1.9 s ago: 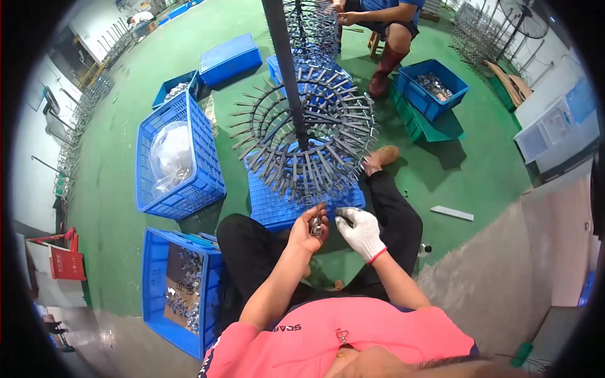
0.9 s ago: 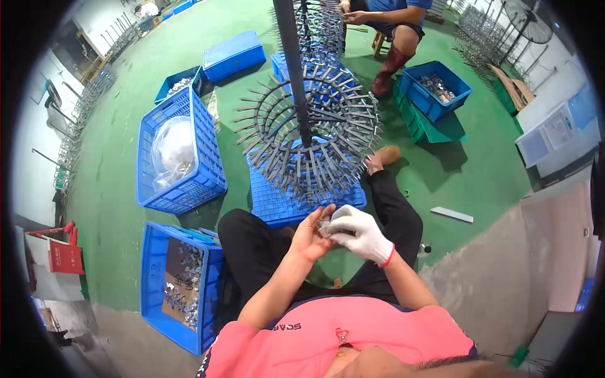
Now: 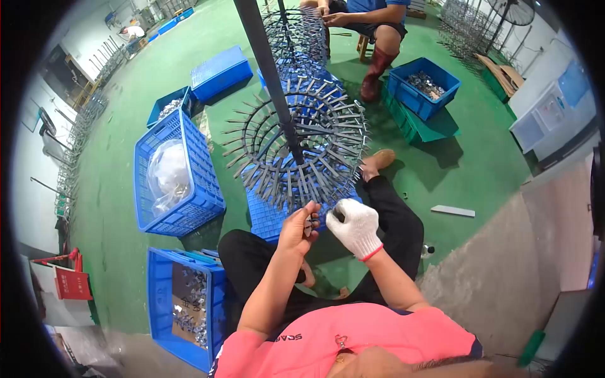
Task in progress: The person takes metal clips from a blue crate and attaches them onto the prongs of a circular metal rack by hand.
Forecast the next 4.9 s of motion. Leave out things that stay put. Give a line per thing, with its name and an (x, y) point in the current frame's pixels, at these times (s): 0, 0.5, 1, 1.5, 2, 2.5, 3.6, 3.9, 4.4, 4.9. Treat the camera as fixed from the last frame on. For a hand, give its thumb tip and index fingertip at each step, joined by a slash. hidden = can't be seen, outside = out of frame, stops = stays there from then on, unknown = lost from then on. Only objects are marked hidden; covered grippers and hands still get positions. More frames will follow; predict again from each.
handful of metal clips: (308, 227) (312, 223) (311, 220) (311, 219) (312, 219) (307, 224) (304, 249) (304, 256) (291, 232) (293, 218)
small metal clip: hidden hidden hidden hidden hidden hidden (324, 234) (314, 233) (310, 219) (309, 214)
left hand: (311, 202)/(316, 207) (316, 197)/(313, 199) (315, 195)/(312, 198) (317, 194)/(313, 198) (315, 194)/(314, 197) (305, 202)/(312, 204) (322, 246)/(319, 237) (311, 237)/(312, 242) (295, 213)/(298, 217) (301, 197)/(298, 203)
right hand: (331, 213)/(340, 216) (329, 210)/(338, 212) (328, 207)/(336, 210) (328, 209)/(335, 211) (327, 207)/(334, 210) (328, 207)/(335, 209) (330, 232)/(329, 233) (323, 233)/(321, 230) (316, 225)/(324, 228) (312, 216)/(321, 221)

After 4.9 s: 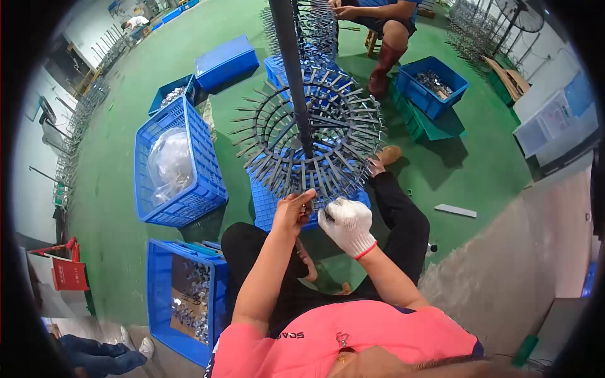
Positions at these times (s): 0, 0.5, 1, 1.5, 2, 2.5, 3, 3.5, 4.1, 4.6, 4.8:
handful of metal clips: (303, 212) (304, 212) (304, 211) (304, 242) (319, 246) (327, 251) (334, 248) (346, 209) (363, 187) stops
small metal clip: hidden hidden hidden (312, 239) (326, 240) (343, 232) (339, 237) (367, 188) (377, 166) stops
left hand: (313, 190)/(309, 196) (312, 189)/(306, 196) (314, 190)/(307, 196) (293, 221)/(315, 221) (321, 227)/(330, 218) (331, 234)/(336, 230) (334, 231)/(343, 228) (350, 189)/(356, 186) (360, 157)/(357, 166) stops
right hand: (325, 210)/(333, 215) (325, 208)/(333, 215) (324, 208)/(331, 213) (323, 242)/(324, 236) (335, 248)/(334, 239) (350, 236)/(347, 233) (349, 241)/(345, 234) (376, 190)/(376, 188) (383, 172)/(387, 167) stops

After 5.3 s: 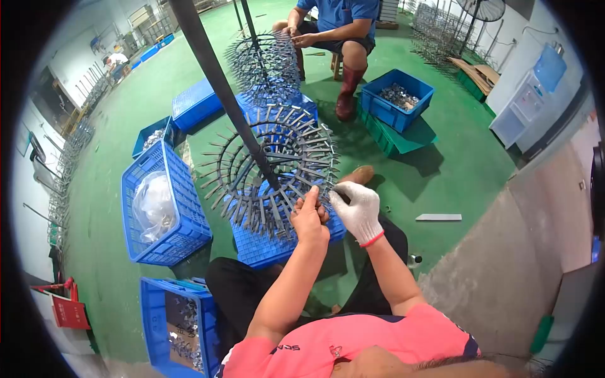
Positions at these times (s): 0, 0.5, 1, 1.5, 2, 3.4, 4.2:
handful of metal clips: (320, 214) (321, 213) (321, 214) (307, 242) (307, 253) (305, 225) (306, 225)
small metal clip: hidden hidden hidden hidden (322, 239) (319, 206) (317, 205)
left hand: (314, 187)/(310, 199) (315, 187)/(310, 199) (314, 187)/(310, 198) (300, 221)/(304, 216) (305, 232)/(310, 229) (303, 199)/(297, 209) (304, 198)/(296, 208)
right hand: (334, 194)/(338, 189) (334, 193)/(338, 189) (333, 192)/(337, 188) (336, 245)/(335, 235) (330, 241)/(331, 234) (320, 209)/(327, 209) (319, 207)/(327, 208)

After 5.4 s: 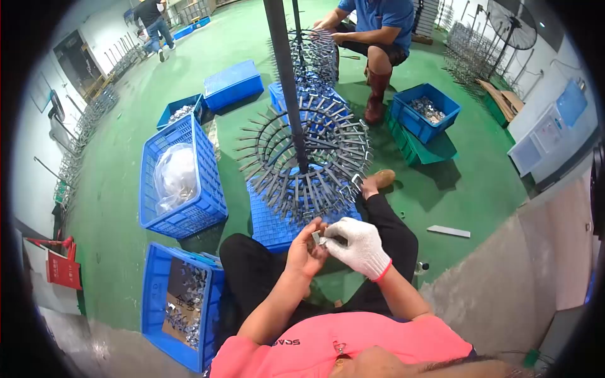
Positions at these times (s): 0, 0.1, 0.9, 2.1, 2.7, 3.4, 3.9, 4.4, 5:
handful of metal clips: (314, 243) (317, 244) (318, 244) (319, 215) (319, 215) (303, 253) (302, 258) (307, 254) (303, 229)
small metal clip: (321, 240) (326, 237) (339, 225) (335, 200) (335, 197) hidden hidden hidden hidden
small metal clip: hidden hidden hidden hidden hidden hidden (312, 243) (316, 231) (316, 209)
left hand: (311, 224)/(319, 221) (314, 227)/(321, 225) (329, 231)/(327, 223) (325, 191)/(319, 195) (325, 191)/(319, 195) (303, 235)/(311, 225) (309, 249)/(318, 228) (310, 237)/(318, 238) (313, 208)/(313, 212)
right hand: (329, 241)/(331, 237) (334, 237)/(335, 232) (346, 221)/(350, 218) (339, 203)/(345, 205) (337, 198)/(345, 204) (324, 235)/(325, 229) (318, 248)/(317, 239) (326, 235)/(327, 230) (325, 217)/(329, 215)

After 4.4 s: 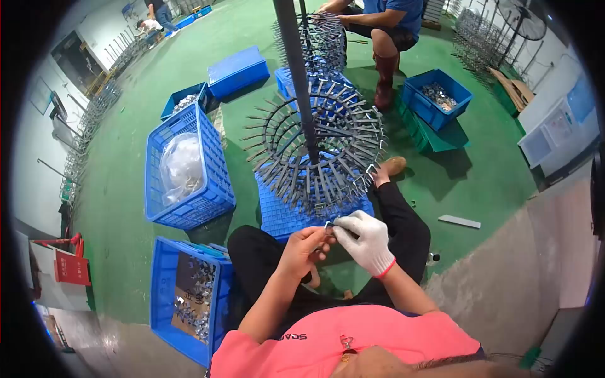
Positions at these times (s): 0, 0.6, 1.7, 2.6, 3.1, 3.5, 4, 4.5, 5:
handful of metal clips: (319, 249) (315, 222) (314, 209) (300, 237) (307, 248) (306, 255) hidden hidden hidden
small metal clip: (329, 225) (329, 201) (331, 203) hidden hidden hidden hidden hidden hidden
small metal clip: hidden hidden hidden hidden hidden (314, 236) (312, 218) (312, 208) (310, 202)
left hand: (322, 231)/(330, 231) (326, 200)/(325, 204) (323, 185)/(320, 194) (289, 213)/(308, 211) (306, 226)/(317, 219) (308, 236)/(317, 239) (303, 223)/(307, 214) (296, 198)/(305, 198) (307, 185)/(310, 188)
right hand: (340, 230)/(341, 225) (338, 211)/(343, 208) (333, 209)/(342, 212) (317, 239)/(316, 231) (315, 245)/(313, 239) (321, 244)/(318, 238) (315, 225)/(321, 223) (317, 217)/(325, 218) (315, 210)/(323, 213)

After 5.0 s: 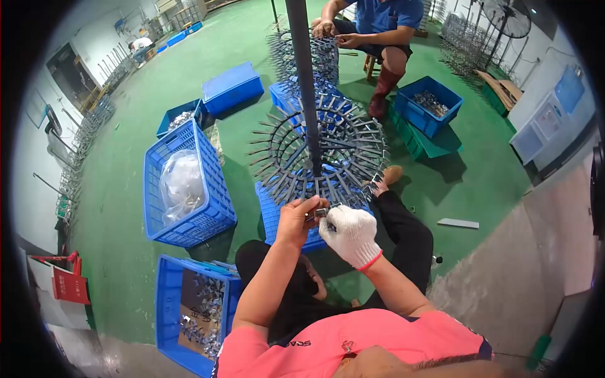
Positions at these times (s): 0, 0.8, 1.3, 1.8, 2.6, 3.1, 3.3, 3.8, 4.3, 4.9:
small metal clip: hidden hidden hidden (338, 256) (356, 251) (357, 228) (356, 227) (355, 221) (354, 219) hidden
left hand: (316, 197)/(318, 200) (288, 193)/(295, 200) (335, 197)/(342, 200) (314, 235)/(339, 229) (352, 249)/(354, 248) (351, 230)/(349, 231) (349, 229)/(349, 229) (339, 223)/(340, 222) (336, 223)/(338, 222) (342, 232)/(344, 232)
right hand: (326, 220)/(334, 223) (312, 111)/(323, 88) (304, 99)/(311, 89) (364, 237)/(362, 230) (360, 254)/(357, 254) (360, 228)/(363, 228) (359, 227)/(362, 228) (356, 220)/(358, 221) stops

